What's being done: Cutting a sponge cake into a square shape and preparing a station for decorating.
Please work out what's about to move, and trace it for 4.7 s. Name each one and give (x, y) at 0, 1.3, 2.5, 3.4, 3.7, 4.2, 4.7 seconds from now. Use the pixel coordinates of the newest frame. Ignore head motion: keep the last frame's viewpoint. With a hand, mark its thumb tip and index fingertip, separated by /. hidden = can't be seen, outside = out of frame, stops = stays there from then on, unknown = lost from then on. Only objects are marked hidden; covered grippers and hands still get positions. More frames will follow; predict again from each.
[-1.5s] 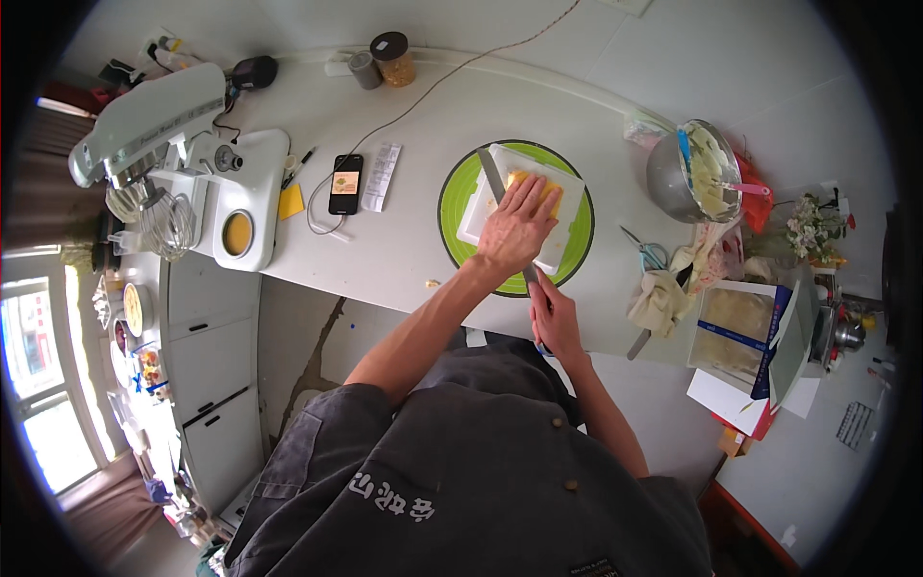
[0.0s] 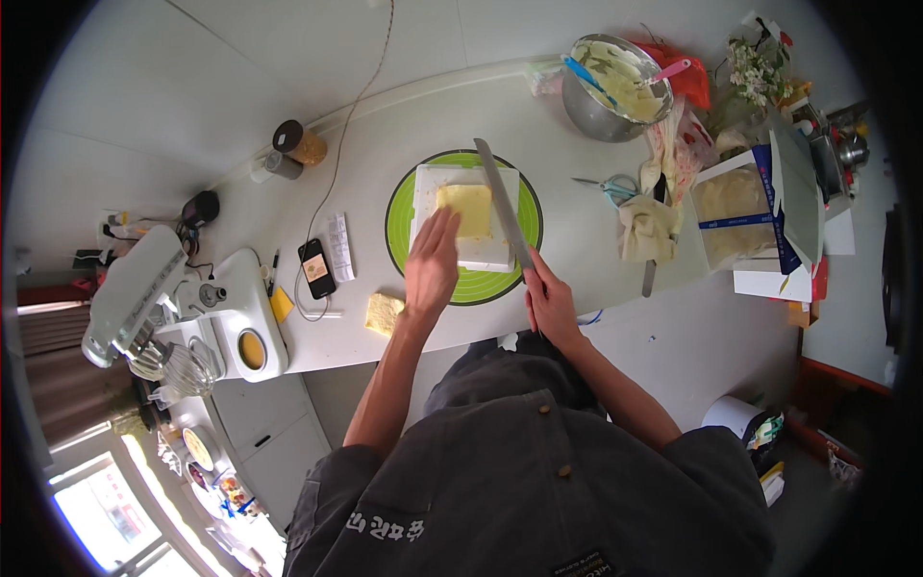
long serrated knife with black handle: (511, 228) (501, 244) (500, 272) (507, 304) (574, 290) (584, 214) (573, 197)
square sponge cake slice: (466, 209) (481, 197) (479, 198) (477, 203) (471, 203) (378, 310) (384, 312)
left hand: (448, 244)/(452, 216) (484, 219)/(480, 190) (499, 223)/(481, 193) (494, 238)/(488, 200) (465, 206)/(467, 198) (359, 312)/(357, 309) (374, 331)/(362, 328)
right hand: (529, 273)/(527, 248) (517, 278)/(513, 252) (521, 302)/(515, 277) (547, 321)/(533, 298) (612, 320)/(607, 297) (598, 256)/(600, 227) (570, 261)/(566, 240)

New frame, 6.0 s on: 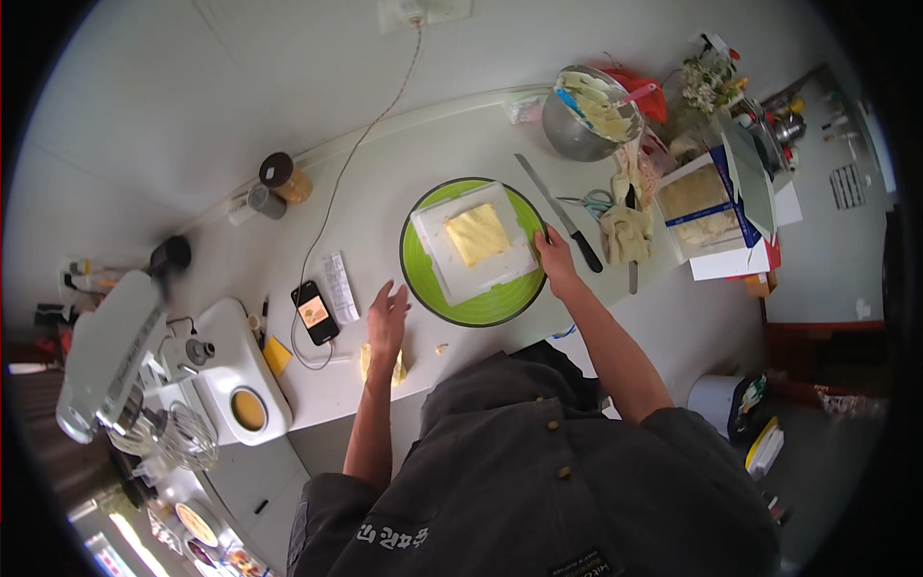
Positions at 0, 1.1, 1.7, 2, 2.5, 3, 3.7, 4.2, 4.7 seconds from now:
square sponge cake slice: (477, 234) (473, 249) (577, 315) (665, 361) (722, 423) (739, 429) (756, 427) (765, 426) (798, 422)
white square plastic tray: (475, 242) (473, 256) (577, 325) (671, 367) (727, 425) (745, 427) (762, 420) (771, 424) (802, 421)
left hand: (402, 295)/(393, 288) (434, 277)/(420, 275) (539, 327)/(519, 313) (637, 356)/(626, 343) (736, 395)/(741, 386) (765, 425)/(771, 424) (746, 429)/(749, 424) (785, 425)/(782, 425) (813, 387)/(813, 385)
right hand: (535, 233)/(533, 225) (508, 280)/(512, 275) (594, 355)/(592, 341) (662, 395)/(660, 379) (708, 441)/(705, 437) (734, 438)/(730, 437) (757, 428)/(753, 426) (767, 433)/(762, 434) (808, 426)/(802, 433)

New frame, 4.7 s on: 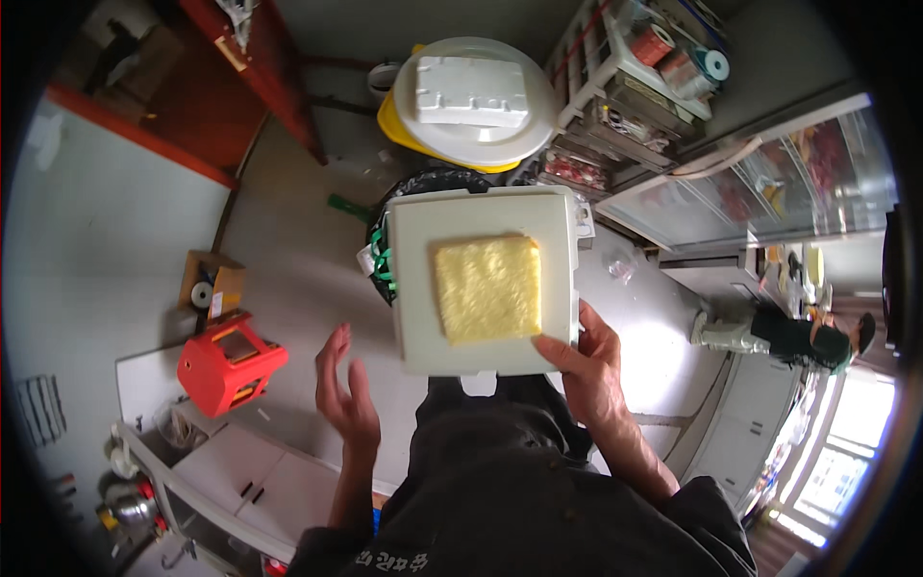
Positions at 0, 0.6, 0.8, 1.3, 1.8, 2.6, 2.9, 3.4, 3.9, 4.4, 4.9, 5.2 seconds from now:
square sponge cake slice: (489, 290) (503, 334) (551, 351) (609, 402) (585, 392) (609, 466) (653, 511) (714, 510) (732, 509) (731, 524) (683, 575) outside
white square plastic tray: (483, 281) (496, 322) (543, 332) (600, 380) (572, 370) (599, 443) (642, 492) (706, 499) (725, 502) (726, 519) (681, 569) outside
left hand: (367, 364)/(342, 332) (475, 404)/(467, 330) (509, 413)/(509, 345) (479, 482)/(520, 453) (488, 416)/(449, 349) (608, 468)/(620, 459) (664, 452)/(686, 427) (750, 396)/(756, 389) (711, 505)/(724, 506) (722, 515)/(729, 521) (703, 524)/(702, 521) (668, 547)/(665, 547)
right hand: (543, 342)/(546, 298) (541, 395)/(548, 349) (580, 403)/(586, 352) (632, 451)/(642, 393) (603, 444)/(613, 389) (596, 492)/(600, 460) (626, 511)/(625, 485) (683, 519)/(685, 499) (708, 518)/(706, 509) (711, 526)/(707, 521) (669, 572)/(662, 570) outside

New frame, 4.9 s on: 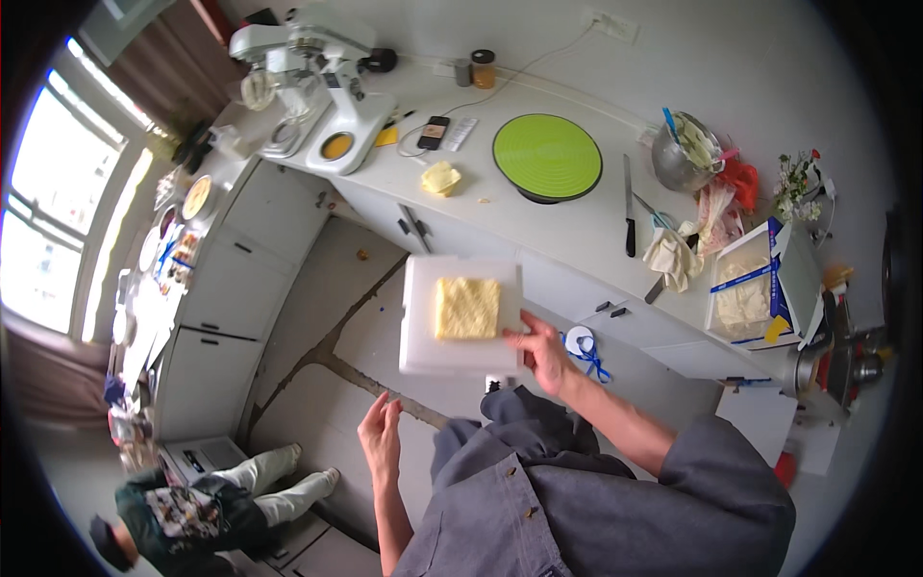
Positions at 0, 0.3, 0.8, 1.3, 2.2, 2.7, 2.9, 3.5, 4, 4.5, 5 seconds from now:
square sponge cake slice: (467, 309) (546, 188) (560, 152) stops
white square plastic tray: (461, 314) (536, 199) (554, 163) stops
palette knife with black handle: (655, 290) (655, 290) (655, 290) (655, 290) (686, 249) (758, 208) (748, 178) (751, 184) (745, 187) (749, 187) (743, 150)
blue spatula: (671, 124) (671, 124) (671, 124) (671, 124) (671, 124) (671, 124) (673, 141) (698, 113) (694, 127) stops
pink spatula: hidden hidden (729, 156) (729, 156) (729, 156) (729, 156) (729, 156) (729, 156) (716, 139) (702, 122) (702, 128)
left hand: (393, 404)/(386, 394) (436, 300)/(435, 288) (489, 230)/(496, 210) (399, 277)/(399, 279) (476, 259)/(478, 256) (644, 119)/(641, 111) (663, 121)/(659, 115) (700, 100)/(704, 100) (728, 164)/(739, 166) (701, 112)/(704, 116) (705, 130)/(700, 136)
right hand: (509, 335)/(503, 313) (570, 226)/(569, 217) (584, 189)/(590, 190) (592, 292)/(601, 296) (676, 262)/(685, 267) (746, 221)/(746, 221) (754, 218)/(752, 217) (771, 226)/(766, 224) (767, 227)/(760, 227) (774, 227)/(768, 227) (763, 196)/(759, 192)

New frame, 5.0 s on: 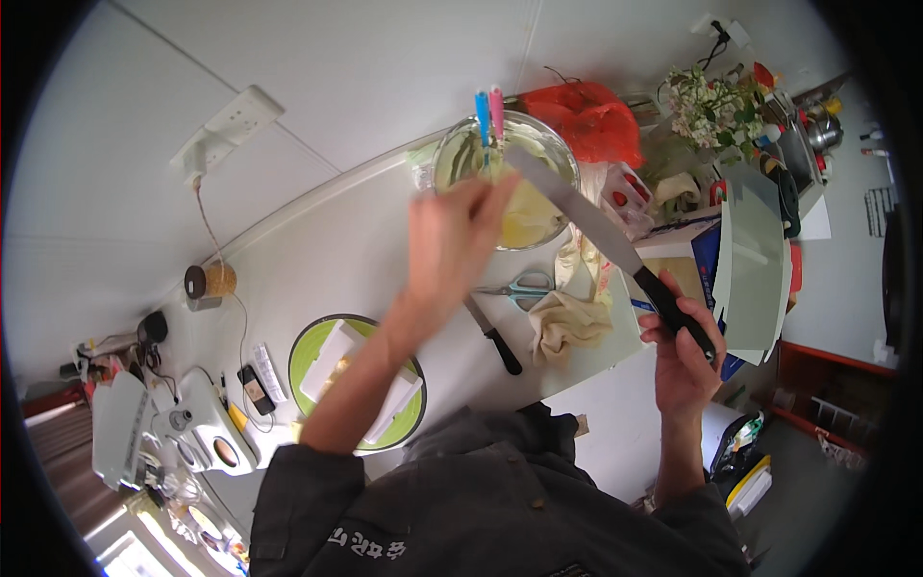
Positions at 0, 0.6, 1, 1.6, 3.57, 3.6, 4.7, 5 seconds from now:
palette knife with black handle: (623, 255) (554, 230) (540, 204) (540, 179) (434, 411) (435, 409) (394, 430) (378, 431)
left hand: (509, 192)/(505, 197) (552, 326)/(556, 311) (412, 421)/(408, 401) (401, 442)/(396, 427) (344, 392)/(340, 382) (351, 392)/(344, 383) (376, 394)/(331, 375) (376, 396)/(332, 377)
right hand: (682, 335)/(672, 296) (602, 261)/(586, 229) (559, 202)/(557, 199) (550, 179)/(552, 178) (480, 389)/(456, 381) (482, 388)/(460, 379) (456, 412)/(430, 401) (421, 412)/(421, 394)

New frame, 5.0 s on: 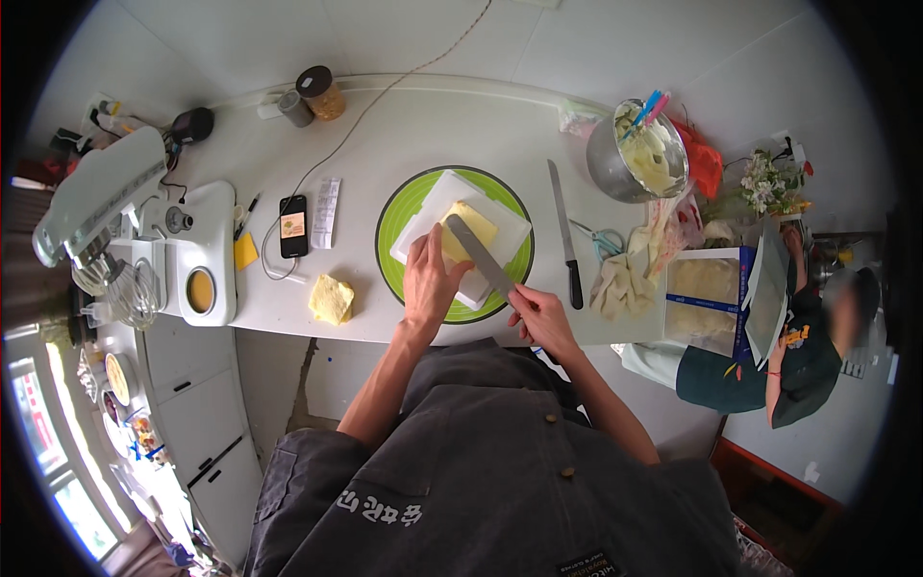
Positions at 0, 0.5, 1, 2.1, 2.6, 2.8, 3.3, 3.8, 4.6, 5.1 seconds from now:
square sponge cake slice: (467, 234) (461, 237) (462, 237) (448, 242) stops
palette knife with black handle: (499, 280) (522, 266) (533, 294) (493, 319) (514, 310) (509, 298) (527, 279) (542, 274) (626, 291) (650, 363)
left hand: (467, 268)/(439, 226) (438, 267)/(420, 232) (397, 254)/(375, 230) (402, 310)/(403, 283) (415, 304)/(417, 293) (405, 294)/(390, 280) (448, 280)/(434, 272) (436, 277)/(427, 269) (474, 314)/(482, 301) (591, 305)/(613, 290)
right hand: (516, 295)/(512, 283) (542, 304)/(538, 279) (541, 318)/(543, 300) (508, 353)/(512, 336) (524, 337)/(521, 319) (530, 318)/(527, 299) (543, 299)/(541, 280) (556, 300)/(557, 280) (609, 300)/(599, 298) (632, 373)/(628, 367)

